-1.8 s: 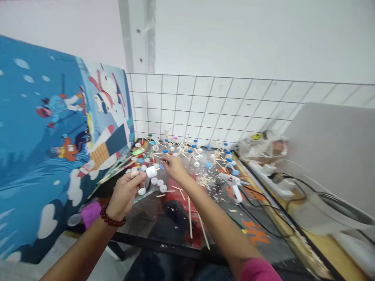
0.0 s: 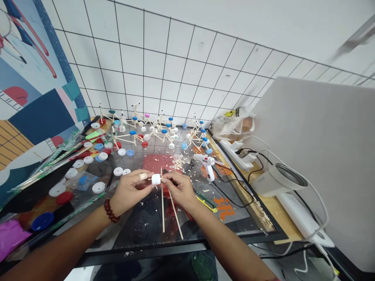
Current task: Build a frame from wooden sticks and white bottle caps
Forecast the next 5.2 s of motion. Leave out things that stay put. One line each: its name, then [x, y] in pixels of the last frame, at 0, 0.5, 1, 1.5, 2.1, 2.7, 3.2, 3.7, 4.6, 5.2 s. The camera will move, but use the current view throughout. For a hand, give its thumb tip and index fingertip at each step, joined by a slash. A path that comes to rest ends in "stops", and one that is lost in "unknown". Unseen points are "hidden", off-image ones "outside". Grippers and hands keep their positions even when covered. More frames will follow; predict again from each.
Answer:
white bottle cap assembly on a stick: [156, 180] [157, 181] [155, 179] [158, 179] [157, 184] [154, 176] [161, 174] [159, 177] [168, 170] [159, 178]
left hand: [155, 185]/[157, 177] [154, 187]/[158, 180] [155, 185]/[155, 176] [153, 182]/[153, 182] [151, 186]/[152, 190] [149, 178]/[148, 185] [151, 180]/[150, 177] [154, 180]/[154, 181] [134, 163]/[130, 172] [154, 182]/[155, 182]
right hand: [163, 179]/[160, 181] [162, 181]/[159, 184] [165, 179]/[161, 177] [164, 178]/[162, 181] [162, 182]/[159, 185] [167, 177]/[159, 174] [168, 174]/[164, 176] [165, 177]/[162, 180] [174, 171]/[173, 179] [165, 178]/[163, 181]

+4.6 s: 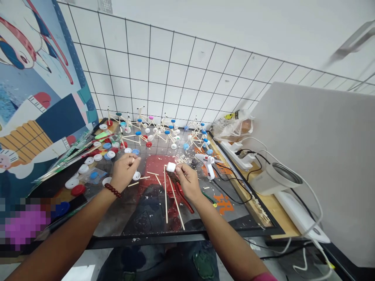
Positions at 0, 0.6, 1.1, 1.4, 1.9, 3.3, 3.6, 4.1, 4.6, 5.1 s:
white bottle cap assembly on a stick: [171, 167] [163, 173] [145, 156] [144, 155] [144, 155] [145, 155] [148, 158] [156, 167] stops
red-handled pliers: [181, 194] [181, 194] [176, 181] [179, 172] [192, 180] stops
long wooden stick: [166, 194] [166, 194] [166, 194] [166, 194] [166, 194] [163, 194] [170, 193] [177, 190] stops
short wooden stick: [144, 178] [144, 178] [144, 178] [144, 178] [142, 177] [152, 166] stops
left hand: [141, 160]/[137, 168] [159, 177]/[159, 177] [142, 161]/[141, 162] [141, 159]/[140, 160] [141, 160]/[139, 159] [142, 159]/[140, 159] [145, 163]/[144, 163] [152, 170]/[152, 172] [148, 165]/[147, 166] [153, 170]/[151, 162]
right hand: [177, 168]/[176, 175] [168, 174]/[167, 177] [178, 184]/[179, 186] [177, 177]/[177, 178] [151, 180]/[150, 179] [166, 190]/[161, 191] [166, 183]/[162, 185] [162, 163]/[162, 166] [160, 166]/[160, 169] [163, 168]/[162, 168]

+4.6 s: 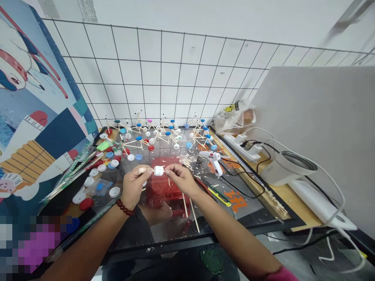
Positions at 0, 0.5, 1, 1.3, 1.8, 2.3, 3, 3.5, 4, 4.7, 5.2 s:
white bottle cap assembly on a stick: [159, 171] [161, 171] [160, 175] [160, 177] [161, 180] [159, 174] [146, 164] [156, 175] [160, 183] stops
short wooden stick: [169, 181] [169, 181] [169, 181] [169, 181] [169, 181] [169, 181] [169, 176] [171, 170] [169, 181] [171, 171] [156, 176]
left hand: [152, 171]/[152, 172] [158, 175]/[156, 168] [160, 174]/[158, 173] [160, 175]/[159, 176] [163, 179]/[160, 180] [159, 176]/[157, 171] [149, 167]/[147, 163] [157, 180]/[154, 165] [161, 186]/[157, 177] [157, 183]/[161, 173] [157, 172]/[157, 171]
right hand: [165, 171]/[165, 173] [169, 172]/[167, 172] [167, 180]/[162, 166] [167, 181]/[161, 173] [167, 184]/[162, 178] [170, 175]/[168, 160] [172, 176]/[168, 178] [173, 176]/[169, 174] [176, 177]/[171, 175] [174, 174]/[173, 175] [161, 181]/[161, 179]

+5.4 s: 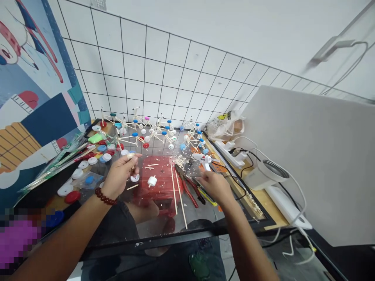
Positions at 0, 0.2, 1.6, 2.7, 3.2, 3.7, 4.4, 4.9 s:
white bottle cap assembly on a stick: [152, 181] [152, 181] [152, 177] [153, 174] [153, 174] [154, 173] [154, 173] [151, 171]
white hot glue gun: [204, 160] [205, 159] [180, 171] [184, 169] [183, 170] [183, 170] [184, 171] [206, 160]
left hand: [142, 158]/[142, 158] [147, 176]/[146, 183] [153, 179]/[152, 177] [153, 178]/[151, 173] [153, 178]/[151, 172] [154, 177]/[152, 173] [154, 176]/[152, 172] [151, 174]/[149, 169]
right hand: [197, 176]/[201, 180] [202, 166]/[205, 165] [181, 175]/[178, 171] [184, 174]/[183, 170] [184, 175]/[182, 170] [184, 175]/[182, 171] [184, 175]/[181, 170] [199, 164]/[201, 160]

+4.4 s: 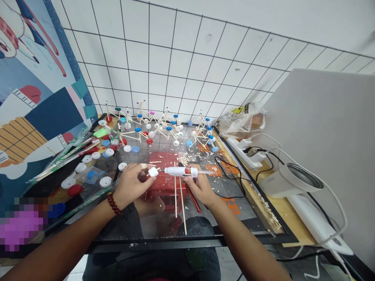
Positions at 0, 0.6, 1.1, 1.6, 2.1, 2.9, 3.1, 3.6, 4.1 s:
white bottle cap assembly on a stick: [153, 172] [150, 169] [145, 163] [139, 158] [138, 156] [138, 155] [139, 155] [144, 162] [151, 169]
white hot glue gun: [184, 172] [212, 160] [212, 165] stops
short wooden stick: hidden hidden hidden [144, 206] [144, 206] [144, 206] [144, 206] [147, 203] [164, 170]
left hand: [153, 175]/[151, 170] [149, 173]/[148, 167] [148, 167]/[143, 159] [142, 162]/[137, 156] [141, 160]/[135, 155] [141, 159]/[136, 155] [141, 159]/[136, 155] [146, 166]/[143, 161] [152, 174]/[152, 168]
right hand: [185, 176]/[183, 170] [205, 164]/[207, 159] [207, 181]/[215, 175] [147, 189]/[146, 190] [130, 188]/[132, 187] [157, 163]/[156, 164] [156, 164]/[155, 165] [154, 198]/[150, 201] [166, 173]/[164, 172]

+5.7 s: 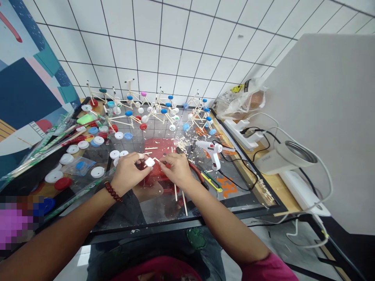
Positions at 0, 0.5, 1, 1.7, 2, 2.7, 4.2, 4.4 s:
right hand: [161, 163]/[159, 164] [167, 160]/[163, 159] [160, 165]/[161, 166] [160, 165]/[159, 166] [160, 165]/[160, 166] [160, 164]/[160, 166] [172, 164]/[165, 163] [171, 166]/[163, 165]

